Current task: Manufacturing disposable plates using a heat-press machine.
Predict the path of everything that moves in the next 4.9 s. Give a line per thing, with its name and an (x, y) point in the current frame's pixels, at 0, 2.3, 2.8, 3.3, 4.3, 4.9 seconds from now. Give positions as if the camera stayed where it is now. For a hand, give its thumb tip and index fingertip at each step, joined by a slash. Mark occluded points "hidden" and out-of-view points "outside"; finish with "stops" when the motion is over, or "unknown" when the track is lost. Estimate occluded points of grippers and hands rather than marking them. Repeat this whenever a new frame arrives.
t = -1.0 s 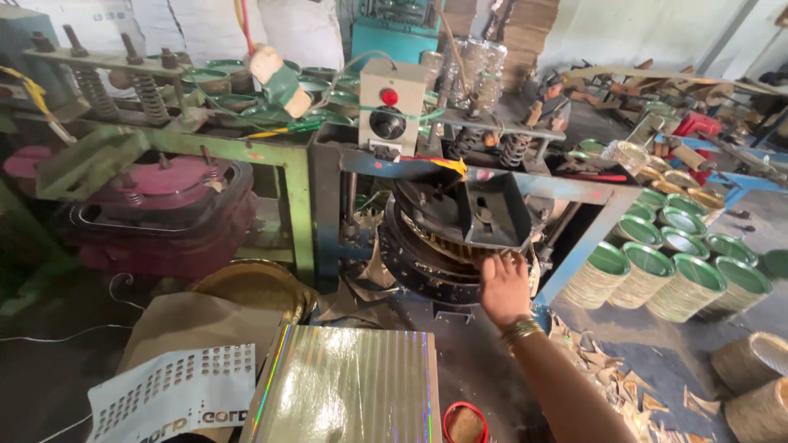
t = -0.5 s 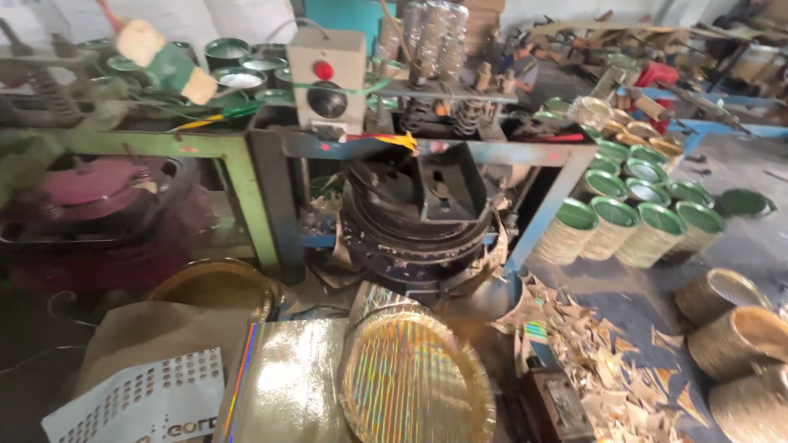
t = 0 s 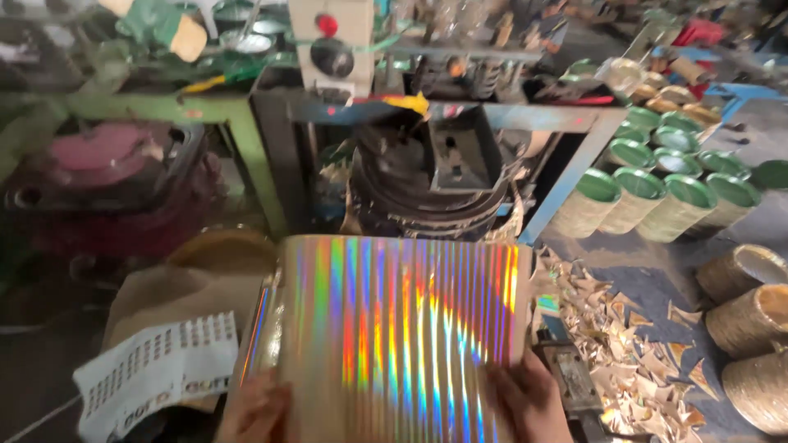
gold holographic paper plate: hidden (421, 357) (447, 381) (455, 420) outside outside

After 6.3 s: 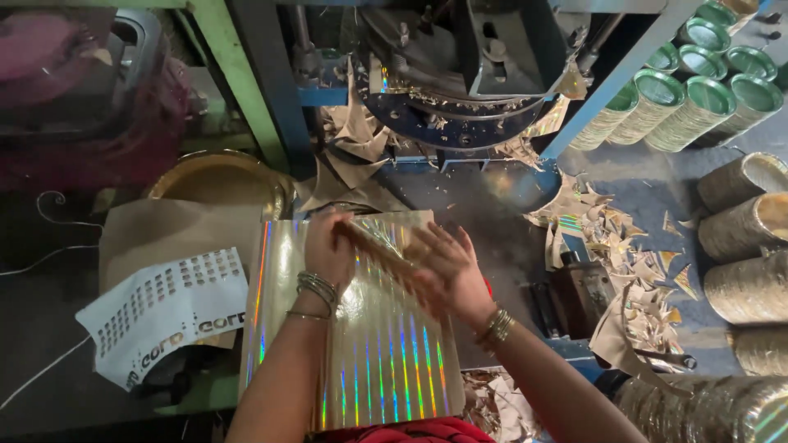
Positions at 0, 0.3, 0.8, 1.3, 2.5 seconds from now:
gold holographic plate sheet: (357, 320) (359, 317) (357, 321) (355, 320) (329, 320)
left hand: (340, 236)/(343, 220) (341, 235)/(340, 240) (341, 234)/(338, 234) (333, 241)/(336, 231) (342, 238)/(344, 226)
right hand: (421, 269)/(416, 244) (417, 261)/(415, 245) (418, 262)/(415, 251) (422, 253)/(421, 235) (708, 334)/(693, 323)

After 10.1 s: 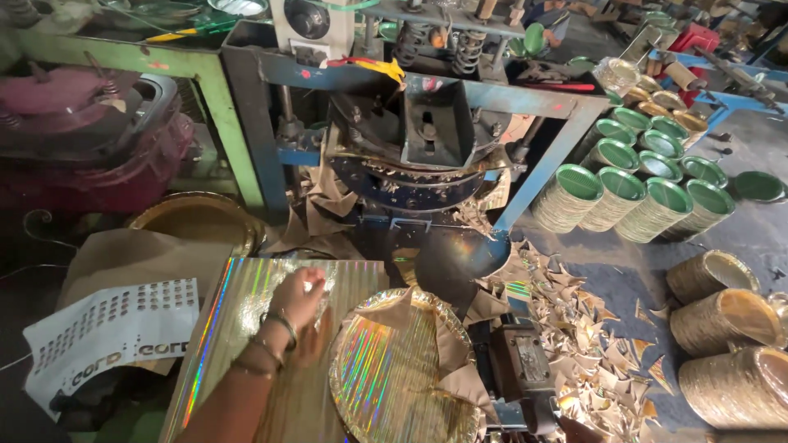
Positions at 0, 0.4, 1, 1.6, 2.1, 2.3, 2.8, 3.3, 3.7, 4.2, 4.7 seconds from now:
gold holographic plate sheet: (404, 369) (413, 382) (540, 375) outside outside outside outside outside stops
left hand: (323, 277)/(318, 269) (360, 356)/(347, 339) (467, 360)/(458, 333) outside outside outside outside outside (396, 377)/(407, 366) (326, 275)/(318, 258) (311, 278)/(310, 258)

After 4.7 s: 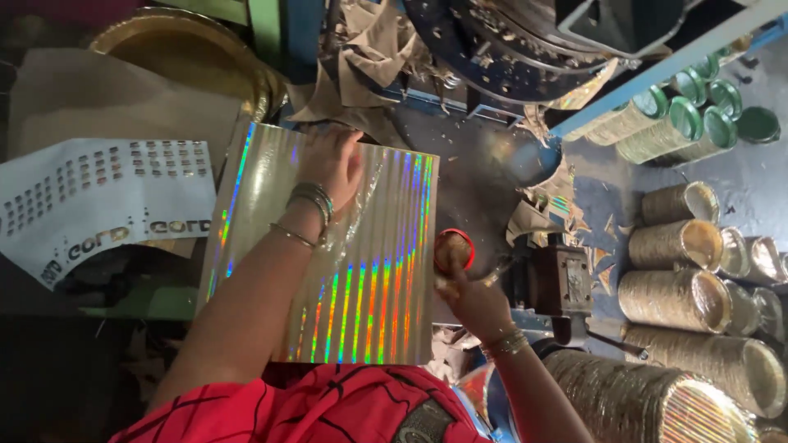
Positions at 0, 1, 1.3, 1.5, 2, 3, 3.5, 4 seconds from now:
gold holographic plate sheet: (326, 246) (311, 254) (313, 255) (312, 258) (306, 258) (327, 258) (356, 273) (341, 269)
left hand: (357, 159)/(359, 134) (333, 153)/(338, 149) (332, 158)/(337, 158) (334, 158)/(338, 156) (338, 159)/(339, 154) (339, 158)/(349, 141) stops
right hand: (444, 294)/(459, 258) (425, 195)/(416, 178) (420, 194)/(419, 178) (424, 189)/(418, 176) (425, 187)/(424, 173) (633, 308)/(637, 300) unknown

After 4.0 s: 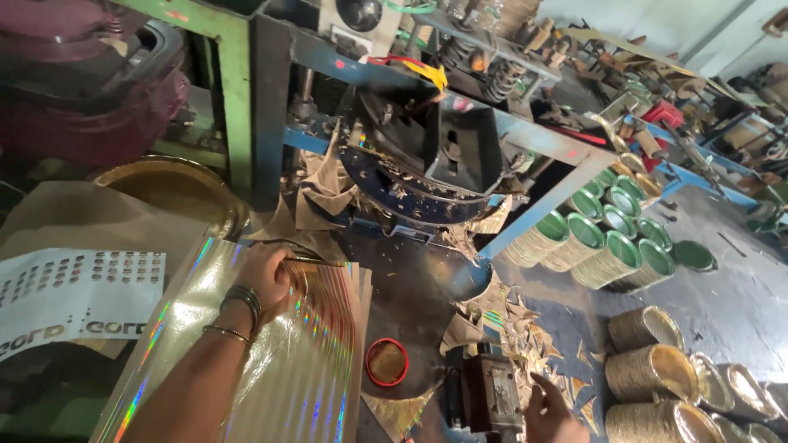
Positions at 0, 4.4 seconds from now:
gold holographic plate sheet: (246, 351) (270, 399)
left hand: (282, 272)/(290, 256) (202, 321)/(130, 230)
right hand: (534, 392)/(535, 380) outside/(461, 440)

